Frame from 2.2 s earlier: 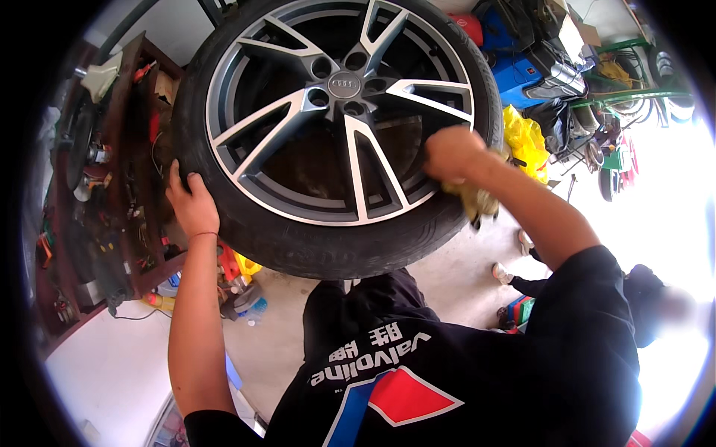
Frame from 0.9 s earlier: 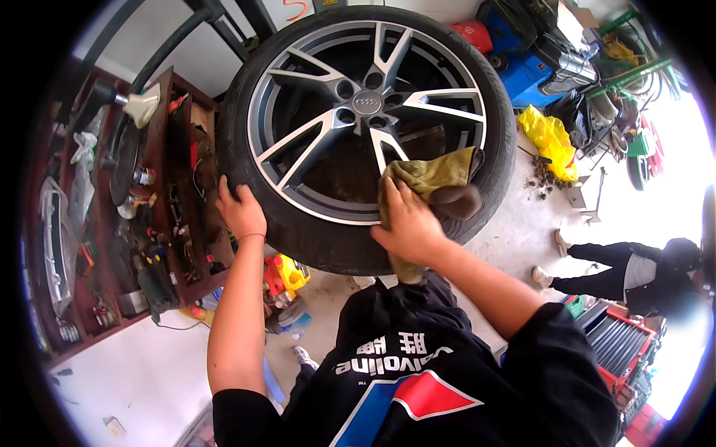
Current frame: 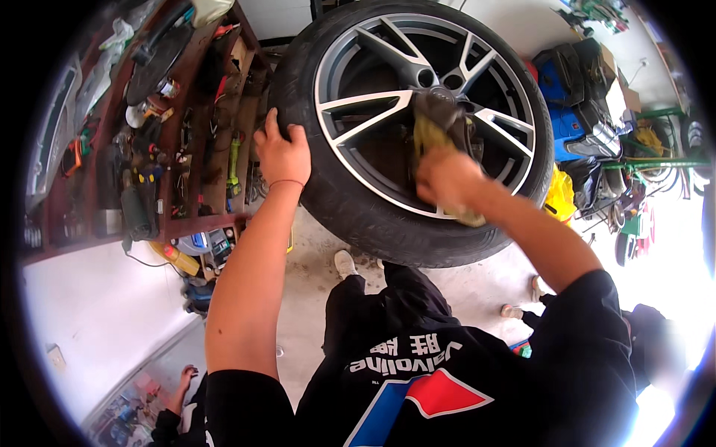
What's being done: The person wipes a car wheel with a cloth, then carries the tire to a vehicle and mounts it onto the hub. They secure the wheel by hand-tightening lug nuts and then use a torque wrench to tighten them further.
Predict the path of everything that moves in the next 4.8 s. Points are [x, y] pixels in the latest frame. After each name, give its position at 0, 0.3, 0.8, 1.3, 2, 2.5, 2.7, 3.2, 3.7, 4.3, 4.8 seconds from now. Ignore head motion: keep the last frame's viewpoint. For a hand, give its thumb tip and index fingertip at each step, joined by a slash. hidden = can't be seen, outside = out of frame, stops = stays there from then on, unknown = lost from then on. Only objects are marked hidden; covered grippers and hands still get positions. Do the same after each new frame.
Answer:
dirty yellow cloth: [443, 143] [440, 154] [489, 182] [411, 176] [348, 58] [351, 82] [317, 113] [338, 108] [431, 96] [397, 10] [443, 18]
left hand: [293, 126]/[273, 109] [296, 127]/[276, 110] [295, 129]/[275, 112] [336, 164]/[308, 137] [338, 86]/[341, 71] [342, 96]/[337, 90] [331, 152]/[336, 133] [349, 151]/[347, 121] [394, 125]/[414, 115] [393, 16]/outside [431, 29]/[449, 24]
right hand: [420, 187]/[426, 178] [440, 217]/[429, 190] [499, 185]/[493, 174] [408, 161]/[394, 154] [508, 202]/[509, 198] [513, 202]/[514, 199] [512, 203]/[513, 199] [510, 203]/[514, 200] [509, 205]/[512, 202] [511, 208]/[513, 206] [510, 214]/[513, 208]

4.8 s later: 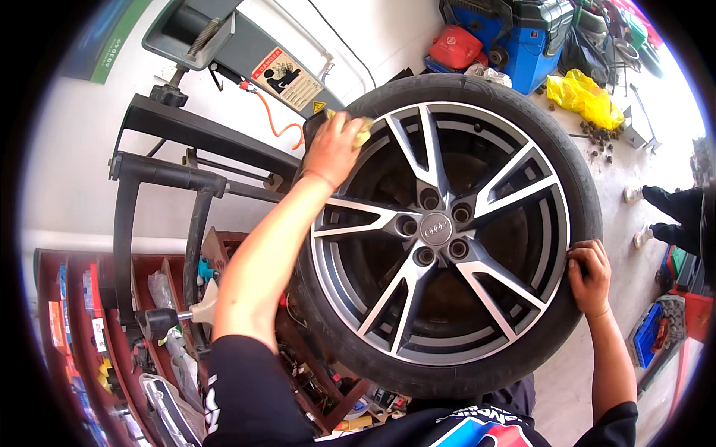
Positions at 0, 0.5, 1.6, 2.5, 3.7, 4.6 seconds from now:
dirty yellow cloth: [354, 131] [315, 210] [366, 222] [358, 225] [364, 121] [426, 151]
left hand: [358, 151]/[363, 130] [330, 194]/[333, 187] [395, 201]/[386, 201] [381, 211]/[380, 208] [391, 149]/[396, 147] [440, 135]/[429, 132]

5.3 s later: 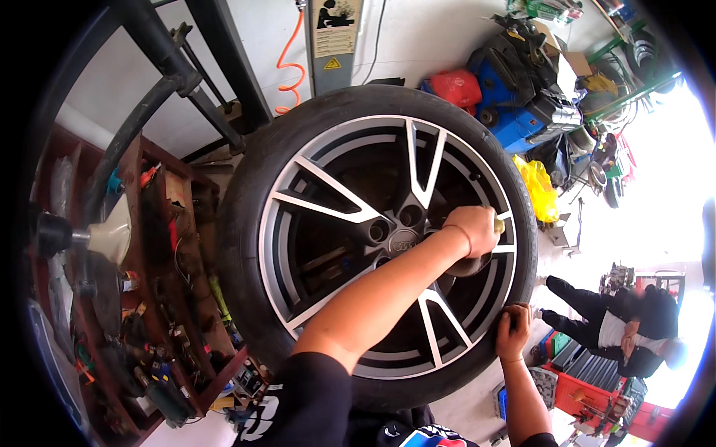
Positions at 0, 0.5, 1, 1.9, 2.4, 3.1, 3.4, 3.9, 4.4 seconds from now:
dirty yellow cloth: [475, 246] [471, 237] [449, 235] [471, 316] [420, 309] [472, 307] [372, 215] [388, 217] [442, 214]
left hand: [494, 233]/[487, 218] [486, 240]/[485, 212] [453, 250]/[470, 226] [464, 347]/[471, 335] [426, 344]/[429, 330] [344, 406]/[329, 393] [332, 376]/[314, 355] stops
right hand: [507, 314]/[509, 312] [505, 314]/[507, 310] [502, 313]/[505, 310] [495, 372]/[490, 371] [486, 380]/[481, 379] [468, 312]/[478, 289] [360, 231]/[379, 198] [395, 233]/[408, 210] [457, 246]/[455, 218]

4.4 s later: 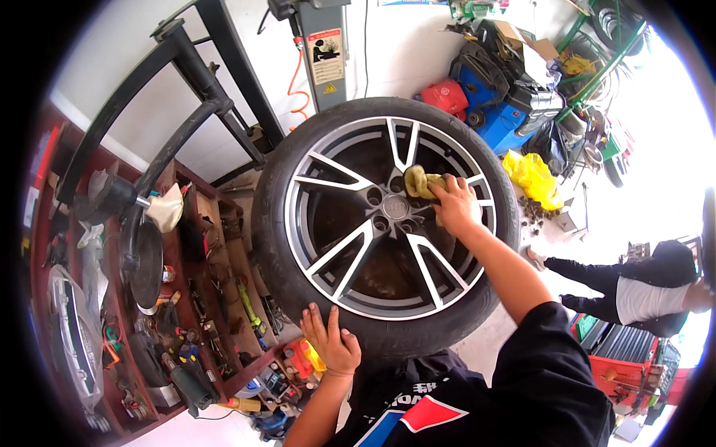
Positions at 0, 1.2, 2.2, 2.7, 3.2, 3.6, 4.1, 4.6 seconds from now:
dirty yellow cloth: [425, 184] [195, 401] [166, 380] stops
left hand: [344, 330]/[333, 308] [205, 403]/[190, 406] [324, 297]/[294, 283] [314, 306]/[294, 290] [300, 315]/[290, 305] [298, 332]/[314, 314] [320, 327]/[331, 312] unknown
right hand: [442, 209]/[436, 186] [490, 268]/[481, 262] [497, 257]/[502, 243] [484, 278]/[488, 263] [451, 195]/[462, 185] [389, 142]/[390, 154] [404, 144]/[408, 159] [420, 141]/[423, 158]

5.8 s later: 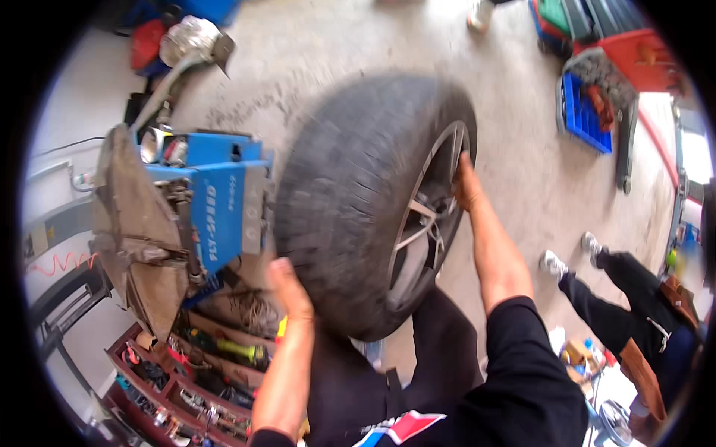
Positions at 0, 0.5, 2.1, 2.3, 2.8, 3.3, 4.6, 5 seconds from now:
car wheel with black tire and silver alloy rim: [377, 205] [416, 108] outside outside outside outside hidden hidden
left hand: [270, 297]/[248, 287] [357, 179]/[296, 152] outside outside outside unknown
right hand: [471, 152]/[449, 156] [461, 182]/[494, 157] outside/[545, 18] outside/[560, 11] outside outside unknown

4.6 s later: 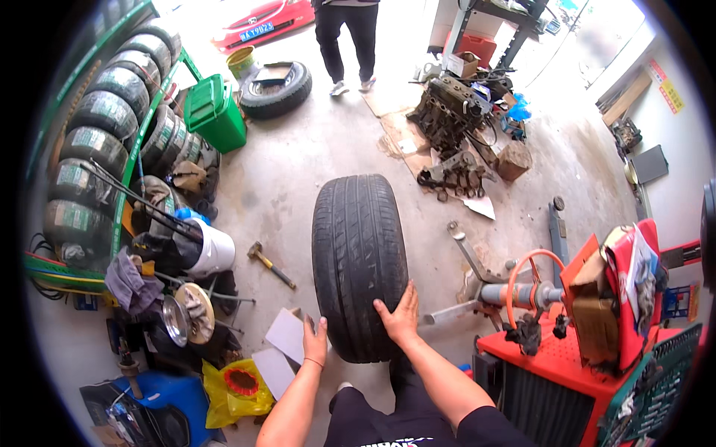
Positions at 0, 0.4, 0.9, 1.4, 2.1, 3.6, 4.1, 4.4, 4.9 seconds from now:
car wheel with black tire and silver alloy rim: [360, 267] [355, 153] [345, 78] [360, 32] [372, 4] outside outside outside outside
left hand: [324, 319]/[307, 315] [331, 140]/[305, 145] [316, 93]/[303, 106] [341, 25]/[332, 35] [364, 2]/[352, 3] outside outside outside outside
right hand: [375, 306]/[413, 283] [362, 172]/[397, 166] [347, 91]/[369, 92] [378, 37]/[394, 41] [381, 8]/[391, 15] outside outside outside outside

